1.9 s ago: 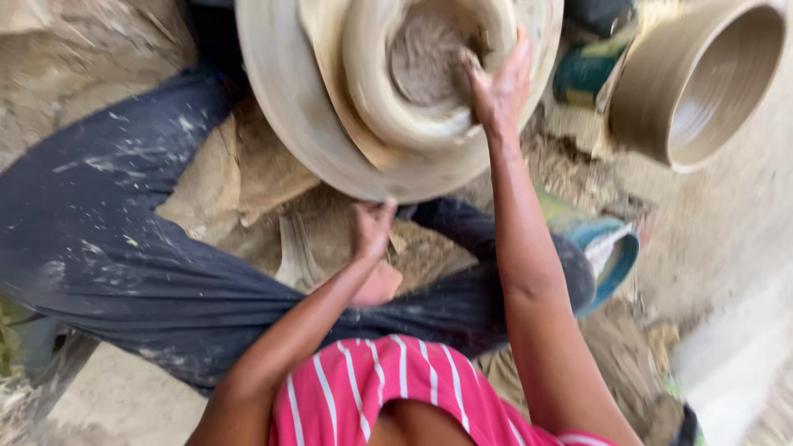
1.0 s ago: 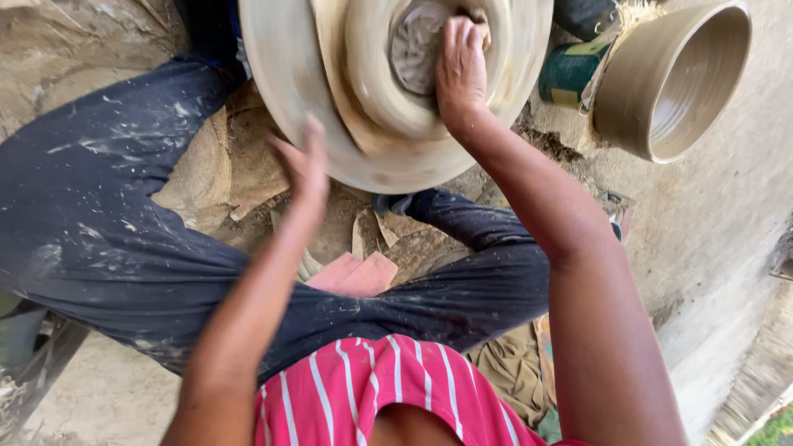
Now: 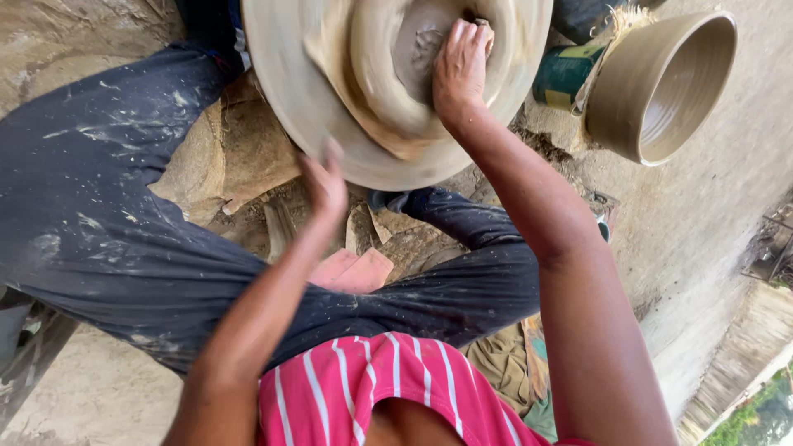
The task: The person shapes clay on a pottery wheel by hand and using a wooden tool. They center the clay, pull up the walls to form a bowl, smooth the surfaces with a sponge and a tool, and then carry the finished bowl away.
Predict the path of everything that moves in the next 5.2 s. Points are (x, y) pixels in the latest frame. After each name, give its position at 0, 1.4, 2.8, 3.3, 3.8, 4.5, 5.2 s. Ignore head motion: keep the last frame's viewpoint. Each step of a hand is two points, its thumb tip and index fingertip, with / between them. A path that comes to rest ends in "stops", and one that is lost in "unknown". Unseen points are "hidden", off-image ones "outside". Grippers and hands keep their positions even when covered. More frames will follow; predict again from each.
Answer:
round grey pottery wheel: (396, 47) (360, 60) (337, 68) (356, 87) (357, 100) (346, 60) (345, 72)
wet clay being shaped into a bowl: (431, 52) (400, 56) (366, 80) (417, 116) (408, 121) (436, 118) (481, 102)
left hand: (332, 141)/(293, 135) (197, 39)/(185, 41) (244, 48)/(208, 32) (234, 40)/(211, 23) (290, 124)/(249, 122) (268, 90)/(236, 74) (267, 84)/(232, 69)
right hand: (454, 69)/(469, 47) (586, 385)/(592, 386) (594, 315)/(603, 311) (471, 129)/(474, 112) (449, 130)/(450, 120) (418, 154)/(439, 125) (400, 174)/(411, 147)

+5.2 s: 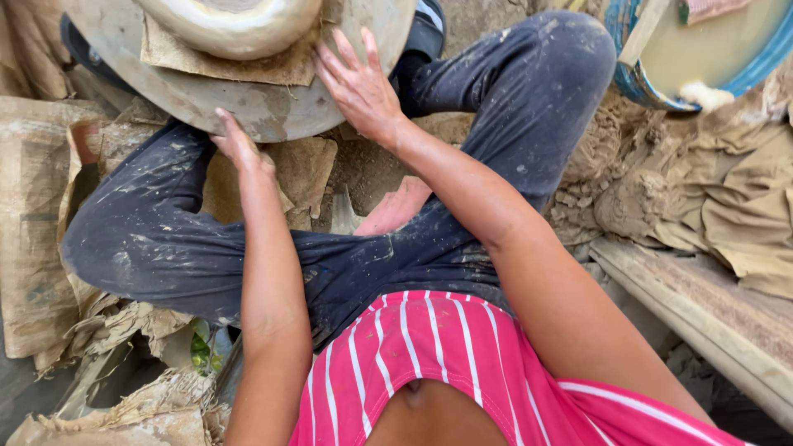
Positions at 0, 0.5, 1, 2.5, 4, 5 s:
round grey pottery wheel: (242, 43) (252, 40) outside outside stops
clay-soaked smoothing cloth: (704, 95) (704, 95) (704, 95) (679, 65) outside outside
left hand: (218, 108)/(211, 117) (219, 107)/(206, 115) (208, 102)/(202, 111) outside outside outside
right hand: (339, 84)/(317, 50) (347, 97)/(313, 92) unknown

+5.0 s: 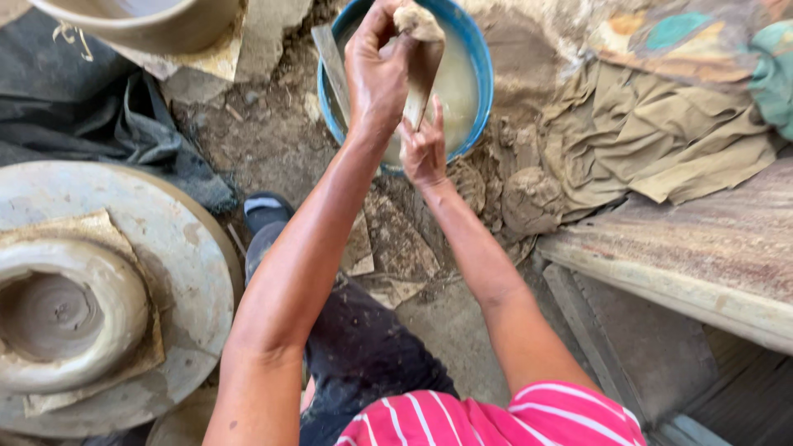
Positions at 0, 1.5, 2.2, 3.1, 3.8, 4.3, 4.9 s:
round grey pottery wheel: (87, 304) (87, 304) (85, 311) (141, 292) (138, 287) (96, 305) (84, 308)
clay-soaked smoothing cloth: (421, 59) outside (46, 293) (44, 290) (52, 279) stops
left hand: (412, 30)/(417, 15) outside (32, 400)/(54, 387) (191, 379)/(208, 368) (192, 361)/(206, 369) (69, 402)/(97, 389) outside
right hand: (407, 125)/(396, 115) outside (49, 301)/outside (40, 289)/(20, 247) (50, 274)/(32, 243) (58, 266)/(9, 246) (50, 262)/(6, 242)

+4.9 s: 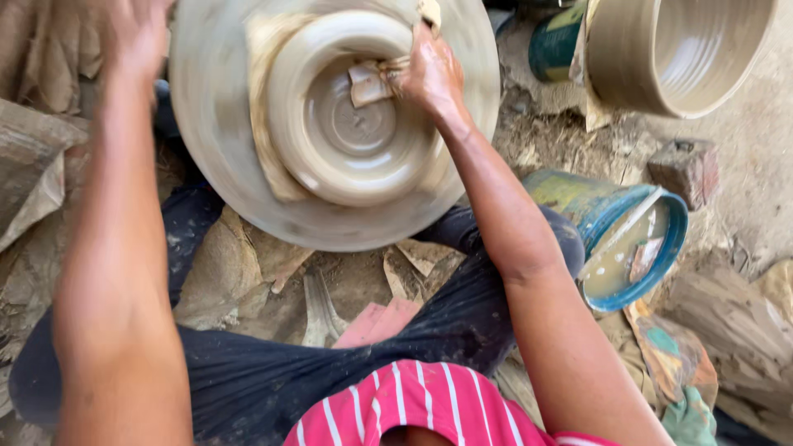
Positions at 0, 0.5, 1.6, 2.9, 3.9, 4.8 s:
wet clay being shaped into a bowl: (357, 109) (353, 109) (357, 98) (360, 111) (349, 106) (344, 119)
clay-soaked smoothing cloth: (382, 79) (383, 75) (393, 61) (410, 62) (402, 42) (407, 53)
left hand: (167, 37)/(143, 30) (156, 54)/(94, 44) (292, 221)/(280, 221) (195, 120)/(166, 116) (230, 167)/(187, 172) (397, 259)/(388, 247)
right hand: (398, 64)/(408, 16) (393, 66)/(410, 29) (407, 53)/(429, 1) (412, 74)/(438, 15) (414, 59)/(425, 4) (413, 70)/(429, 19)

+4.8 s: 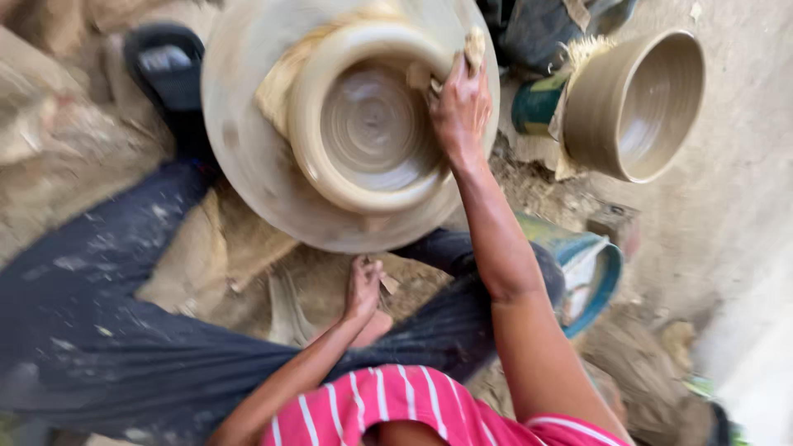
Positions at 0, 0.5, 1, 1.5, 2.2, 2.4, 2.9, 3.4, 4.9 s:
round grey pottery wheel: (352, 111) (345, 113) (347, 106) (346, 107) (341, 115) (349, 122) (348, 119) (343, 125) (344, 115)
wet clay being shaped into a bowl: (374, 116) (380, 110) (388, 114) (380, 111) (386, 108) (391, 119) (403, 105) (397, 117) (393, 108)
clay-soaked smoothing cloth: (436, 77) (442, 72) (458, 77) (448, 70) (452, 69) (459, 79) (471, 72) (470, 84) (471, 79)
left hand: (379, 262)/(369, 250) (338, 248)/(333, 269) (238, 146)/(230, 142) (211, 101)/(167, 94) (351, 248)/(335, 227) (205, 119)/(157, 119) (270, 192)/(242, 194) (241, 168)/(210, 169) (342, 228)/(307, 223)
right hand: (437, 92)/(463, 54) (460, 81)/(474, 47) (455, 95)/(483, 56) (446, 89)/(477, 49) (455, 95)/(478, 54) (464, 98)/(484, 61) (476, 89)/(504, 52) (484, 96)/(499, 67) (468, 103)/(495, 75)

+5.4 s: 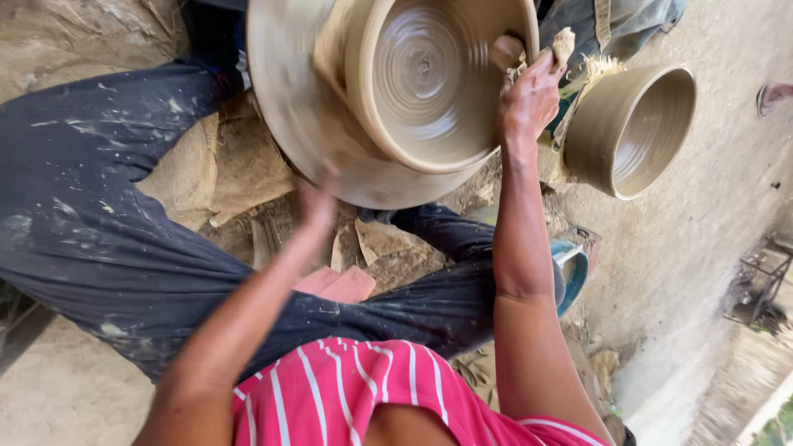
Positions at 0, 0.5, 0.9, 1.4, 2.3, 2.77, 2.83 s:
round grey pottery wheel: (387, 72) (382, 74) (375, 78) (365, 74) (372, 69) stops
wet clay being shaped into a bowl: (440, 68) (436, 81) (435, 83) (428, 86) stops
clay-soaked smoothing cloth: (518, 57) (500, 78) (496, 60) (490, 55) (491, 72) (492, 79) (491, 73)
left hand: (328, 168)/(311, 162) (281, 114)/(236, 114) (283, 115)/(238, 115) (325, 153)/(289, 147) (359, 183)/(334, 169) (355, 190)/(337, 184) (347, 187)/(322, 175)
right hand: (513, 79)/(548, 56) (518, 78)/(529, 69) (537, 65)/(543, 53) (523, 56)/(546, 51) (517, 71)/(539, 76) stops

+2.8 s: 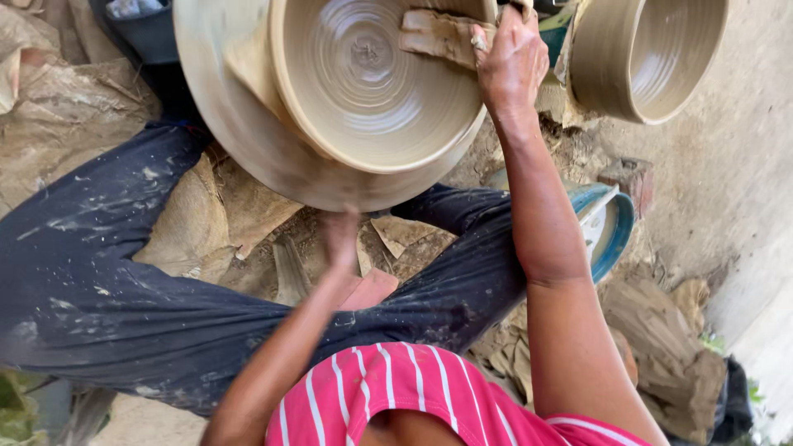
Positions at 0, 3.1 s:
wet clay being shaped into a bowl: (382, 64) (398, 68)
clay-soaked smoothing cloth: (446, 36) (367, 35)
right hand: (473, 31)/(504, 28) (330, 106)/(339, 35)

